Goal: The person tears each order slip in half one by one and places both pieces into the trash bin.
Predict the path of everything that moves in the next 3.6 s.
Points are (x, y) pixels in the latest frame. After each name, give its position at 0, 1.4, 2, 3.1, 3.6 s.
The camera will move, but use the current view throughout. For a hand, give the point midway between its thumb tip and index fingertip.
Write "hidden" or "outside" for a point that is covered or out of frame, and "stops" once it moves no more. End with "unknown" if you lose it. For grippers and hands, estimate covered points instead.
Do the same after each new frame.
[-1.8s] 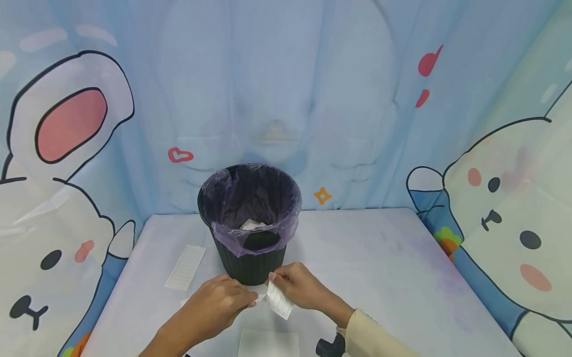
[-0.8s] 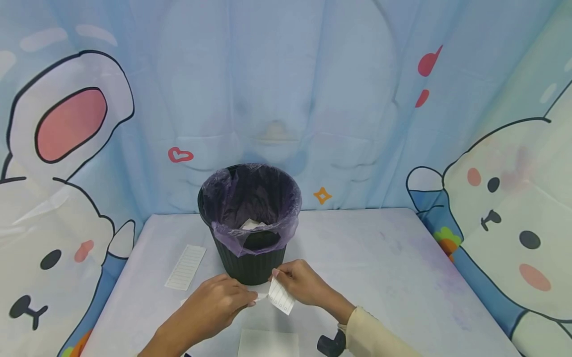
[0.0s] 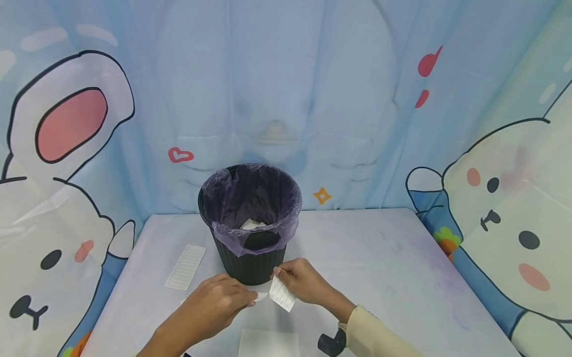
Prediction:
white lined order slip: (280, 294) (290, 289) (300, 273) (282, 205) (280, 204)
torn half of white slip: hidden (256, 297) (247, 271) (228, 209) (233, 204)
left hand: (272, 298) (272, 296) (260, 270) (239, 208) (243, 202)
right hand: (289, 273) (297, 268) (307, 253) (301, 186) (296, 185)

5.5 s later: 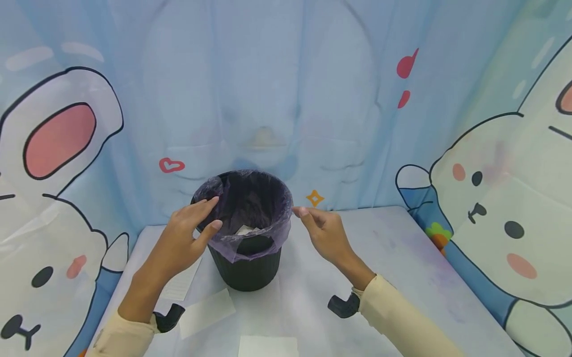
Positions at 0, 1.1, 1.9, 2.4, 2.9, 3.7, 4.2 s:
white lined order slip: (268, 347) (268, 347) (268, 347) (259, 352) (259, 349) (257, 327) (255, 317)
left hand: (236, 213) (214, 261) (205, 282) (207, 284) (209, 286) (225, 292) (260, 313)
right hand: (311, 208) (285, 323) (287, 354) (287, 354) (288, 347) (286, 329) (275, 319)

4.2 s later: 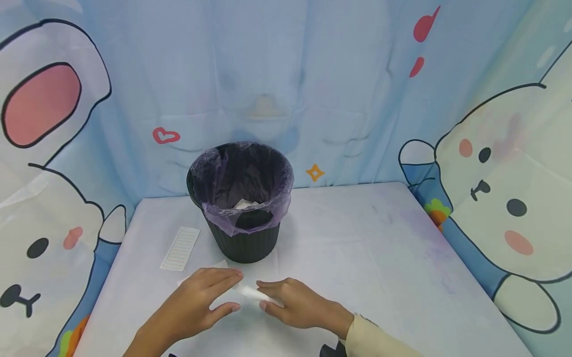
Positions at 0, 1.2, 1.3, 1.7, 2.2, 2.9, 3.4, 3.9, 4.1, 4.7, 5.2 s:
left hand: (259, 288) (265, 296) (265, 296) (264, 290) (264, 288) (266, 283) (264, 280) (264, 277) stops
right hand: (274, 293) (269, 296) (269, 294) (271, 289) (269, 283) (265, 281) (267, 279) (267, 279) (264, 276) (267, 276) (269, 275)

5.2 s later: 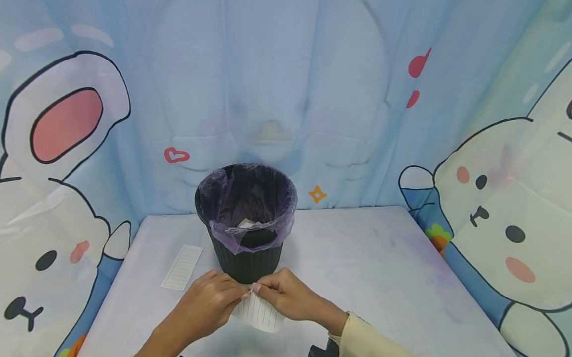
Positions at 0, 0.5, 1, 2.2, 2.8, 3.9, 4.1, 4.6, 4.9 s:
white lined order slip: (258, 312) (259, 310) (261, 309) (263, 306) (264, 304) (266, 303) stops
right hand: (271, 293) (276, 292) (272, 290) (273, 286) (272, 283) (274, 281) stops

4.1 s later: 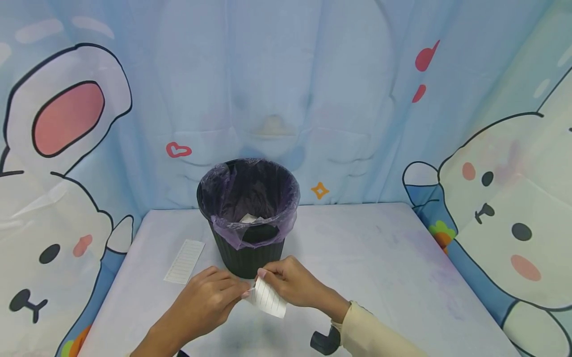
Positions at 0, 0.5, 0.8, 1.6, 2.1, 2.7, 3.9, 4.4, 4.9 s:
white lined order slip: (267, 298) (268, 297) (269, 295) (270, 293) (270, 291) (269, 290) (271, 288) stops
right hand: (276, 277) (277, 275) (277, 274) (279, 273) (280, 272) (280, 271) (283, 269) stops

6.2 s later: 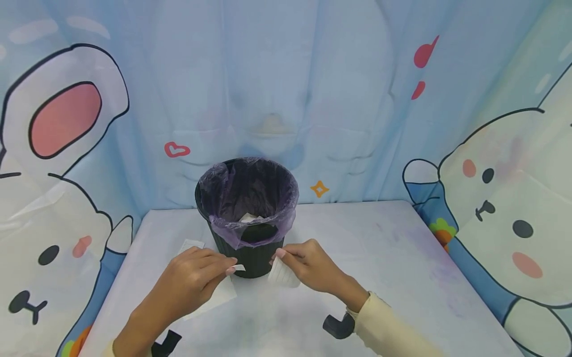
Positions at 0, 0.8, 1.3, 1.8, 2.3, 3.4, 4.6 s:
white lined order slip: (283, 274) (284, 215) (276, 194) (265, 201) hidden hidden hidden
torn half of white slip: (238, 268) (218, 219) (219, 203) (224, 201) (227, 201) hidden hidden
left hand: (252, 265) (232, 215) (234, 198) (239, 193) (240, 190) (238, 201) (224, 275)
right hand: (292, 255) (299, 200) (293, 179) (289, 180) (306, 186) (316, 208) (324, 247)

